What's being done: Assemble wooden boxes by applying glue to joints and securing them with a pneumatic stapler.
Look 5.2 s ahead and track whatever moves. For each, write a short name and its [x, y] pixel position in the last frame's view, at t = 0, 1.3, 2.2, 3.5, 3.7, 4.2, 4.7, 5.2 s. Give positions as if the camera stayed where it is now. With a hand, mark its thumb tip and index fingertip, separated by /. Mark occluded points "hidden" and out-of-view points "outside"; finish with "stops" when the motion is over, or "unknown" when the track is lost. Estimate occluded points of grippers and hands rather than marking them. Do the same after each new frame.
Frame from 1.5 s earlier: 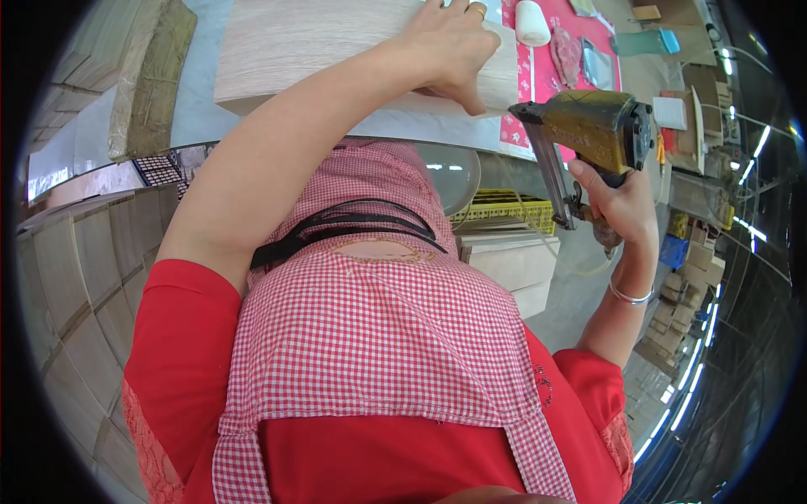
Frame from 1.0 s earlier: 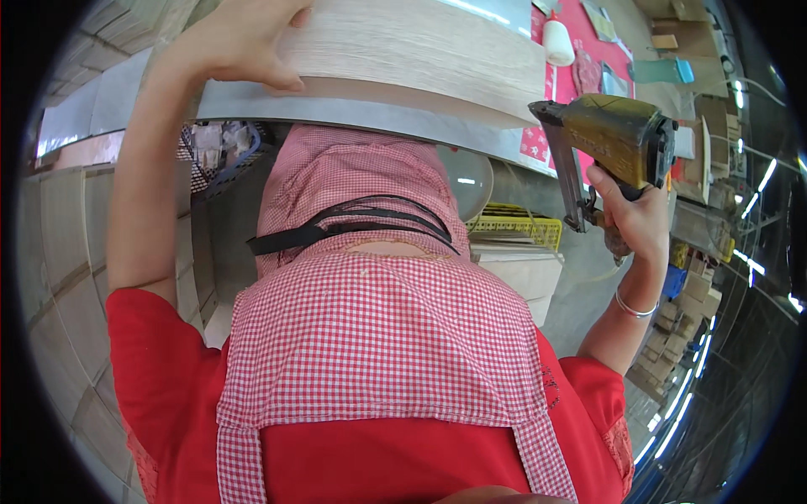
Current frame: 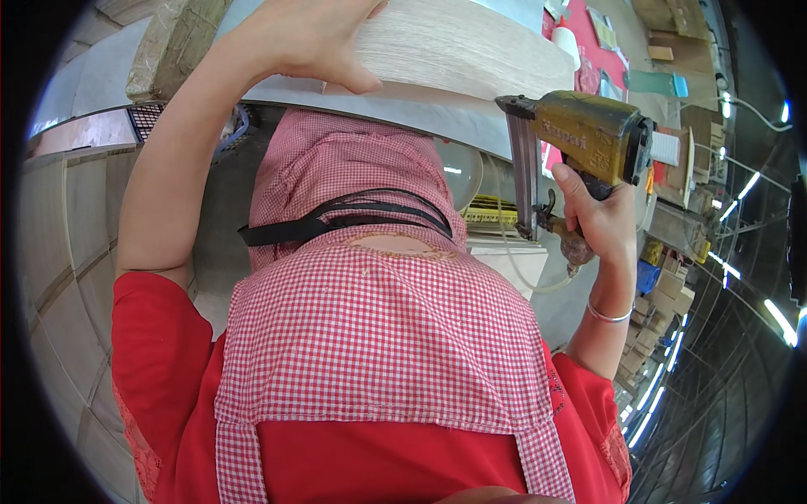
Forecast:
yellow pneumatic stapler: [583, 142] [470, 89] [576, 167] [569, 131] [570, 131] [560, 156] [623, 156] [612, 166]
long open wooden box: [444, 53] [417, 21] [419, 20] [427, 50] [428, 53] [423, 43] [447, 51] [457, 57]
left hand: [386, 72]/outside [337, 72]/[349, 5] outside outside outside outside [340, 76]/[310, 52] [429, 80]/[457, 20]
right hand: [556, 163]/[560, 168] [445, 143]/[466, 100] [555, 193]/[574, 169] [554, 160]/[563, 151] [554, 161]/[563, 152] [546, 178]/[561, 151] [603, 170]/[606, 174] [592, 181]/[594, 183]

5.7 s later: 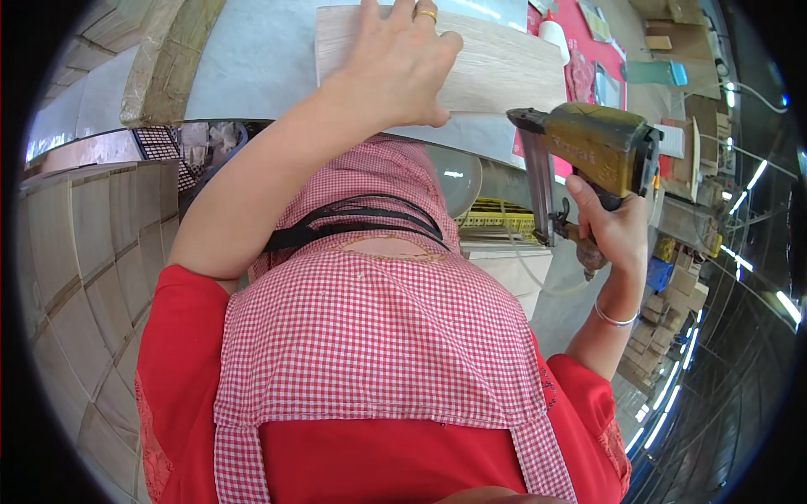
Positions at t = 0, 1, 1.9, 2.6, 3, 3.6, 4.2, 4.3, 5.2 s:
yellow pneumatic stapler: [593, 154] [539, 137] [391, 140] [329, 46] [317, 38] [524, 35] [589, 125] [586, 121] hidden
long open wooden box: [454, 66] [421, 64] [405, 54] [376, 40] [378, 35] [413, 58] [317, 15] [331, 9] outside
left hand: [433, 107]/[436, 49] [341, 139]/[306, 10] [364, 128]/[332, 4] [364, 124]/[322, 10] [362, 122]/[324, 12] [363, 124]/[317, 9] [251, 110]/[331, 125] [275, 116]/[330, 135] [211, 193]/[98, 134]
right hand: [565, 183]/[579, 170] [529, 172]/[542, 158] [437, 202]/[461, 160] [418, 97]/[448, 86] [414, 93]/[448, 83] [541, 81]/[551, 98] [579, 151]/[597, 136] [577, 144]/[597, 130] [380, 155]/[365, 69]

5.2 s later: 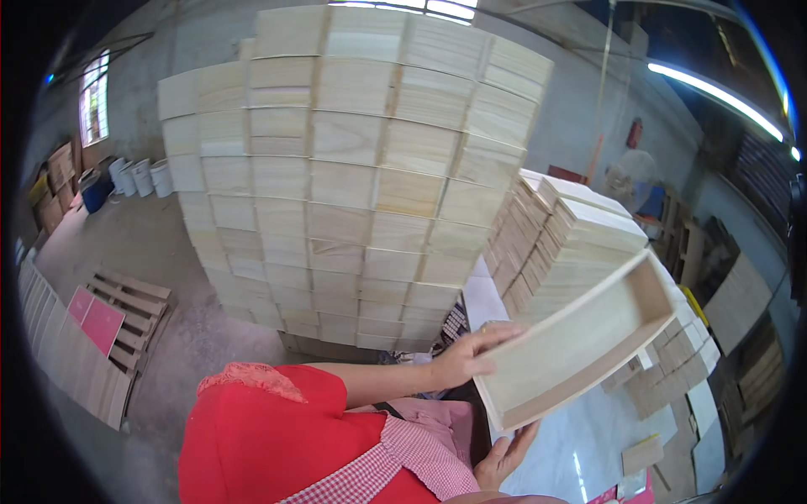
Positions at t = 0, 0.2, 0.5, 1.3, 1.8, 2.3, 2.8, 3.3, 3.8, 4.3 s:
long open wooden box: [580, 343] [530, 179] [216, 35] [246, 34] [279, 39] hidden hidden hidden hidden hidden
long wooden panel: hidden hidden hidden hidden hidden hidden hidden [596, 197] [626, 196] [537, 373]
small square wooden panel: [642, 455] [642, 455] [642, 455] [642, 455] [642, 455] [642, 455] [644, 457] [651, 459] [608, 503] [566, 490]
left hand: [493, 370]/[520, 327] [407, 245]/[417, 200] [168, 53]/[173, 41] [217, 8]/[222, 16] [227, 2]/[213, 23] unknown
right hand: [509, 433]/[537, 414] [492, 415]/[531, 387] [461, 406]/[485, 384] [445, 400]/[467, 382] [438, 406]/[458, 386] [583, 447]/[602, 453] [632, 448]/[647, 463] [636, 462]/[659, 481] [586, 495]/outside [541, 481]/[584, 497]

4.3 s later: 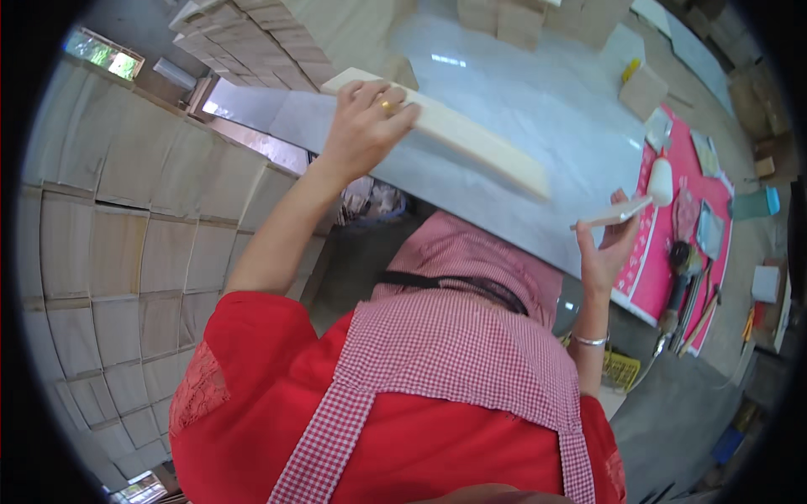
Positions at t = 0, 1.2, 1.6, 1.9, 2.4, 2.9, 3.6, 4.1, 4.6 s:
long wooden panel: [441, 127] [455, 155] [459, 155] [458, 155] [458, 157] [466, 160] stops
small square wooden panel: [614, 213] [546, 202] [548, 204] [549, 206] [547, 208] [556, 205] stops
left hand: [413, 133]/[415, 103] [517, 223]/[552, 165] [517, 223]/[551, 165] [516, 225]/[550, 166] [514, 223]/[549, 166] stops
right hand: [579, 219]/[637, 198] [513, 228]/[545, 173] [511, 230]/[543, 173] [511, 230]/[543, 174] [512, 231]/[542, 172] [521, 228]/[534, 171] [531, 211]/[533, 165] [541, 173]/[521, 179] [542, 174]/[526, 184]

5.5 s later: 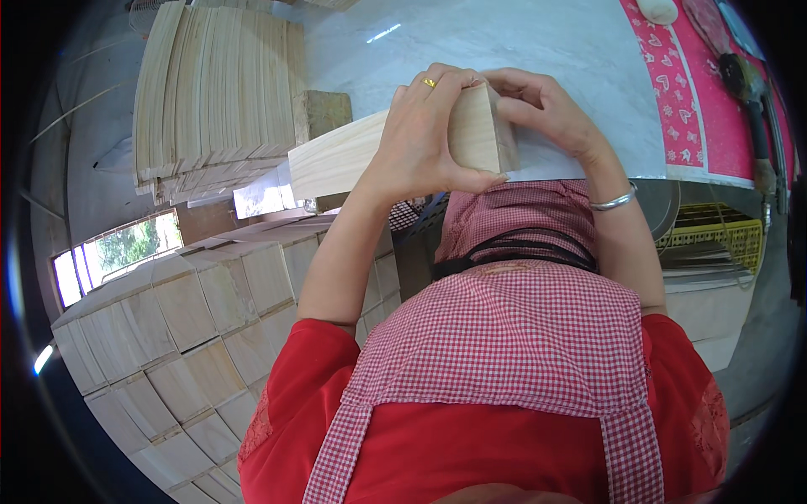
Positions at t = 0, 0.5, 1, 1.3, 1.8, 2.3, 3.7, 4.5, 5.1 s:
yellow pneumatic stapler: [744, 88] [744, 88] [744, 88] [744, 88] [743, 87] hidden [564, 143] [524, 47] [693, 31]
long wooden panel: [388, 146] [390, 146] [389, 145] [389, 147] [391, 147] [397, 127] [400, 132] [401, 128] [391, 128]
small square wooden panel: [504, 131] [503, 126] [506, 124] [503, 131] hidden hidden [500, 172] [504, 167] [507, 163]
left hand: [488, 174]/[478, 83] [490, 175]/[479, 83] [490, 174]/[477, 81] [491, 171]/[477, 81] [503, 163]/[483, 80] [513, 161]/[486, 73] [507, 164]/[474, 91] [523, 165]/[480, 84] [493, 140]/[445, 60]
right hand: [494, 111]/[475, 86] [504, 173]/[478, 92] [505, 171]/[483, 87] [510, 201]/[504, 126] [742, 120]/[767, 106] unknown

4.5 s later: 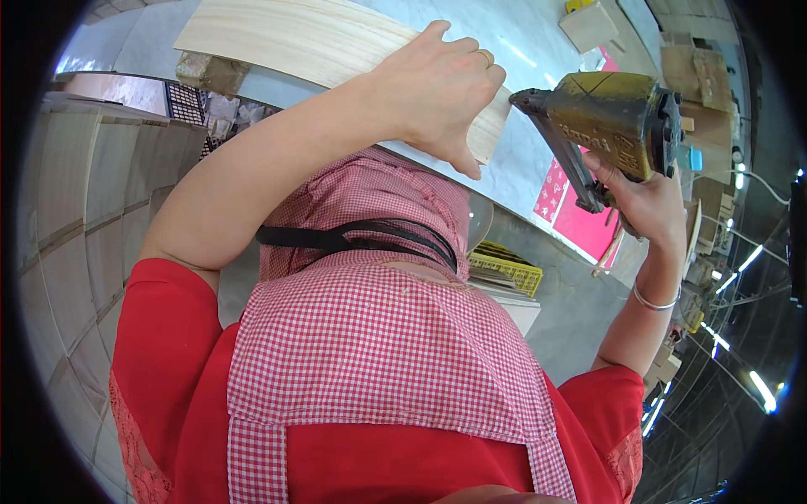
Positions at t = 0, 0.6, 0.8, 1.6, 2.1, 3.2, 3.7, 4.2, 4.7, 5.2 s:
yellow pneumatic stapler: [605, 129] [633, 171] [618, 191] [605, 203] stops
long wooden panel: [347, 48] [356, 42] [353, 67] [397, 88] [380, 101] [419, 85] [437, 89] [432, 86] stops
small square wooden panel: [589, 28] [589, 28] [589, 28] [598, 26] [605, 35] [502, 141] [501, 139] [501, 140] [506, 143] [524, 152]
left hand: [463, 161]/[479, 80] [465, 129]/[484, 45] [416, 57]/[400, 18] [361, 103]/[363, 84] [364, 167]/[369, 153] [485, 172]/[533, 109] [500, 176]/[540, 111] [495, 177]/[534, 110] [491, 175]/[529, 109] [487, 173]/[533, 108]
right hand: [587, 158]/[598, 133] [612, 183]/[620, 169] [602, 214]/[624, 194] [574, 46]/[614, 62] [571, 32]/[607, 60] [468, 152]/[521, 124] [465, 149]/[519, 123] [465, 149]/[518, 123] [464, 158]/[524, 122] [495, 214]/[548, 160]

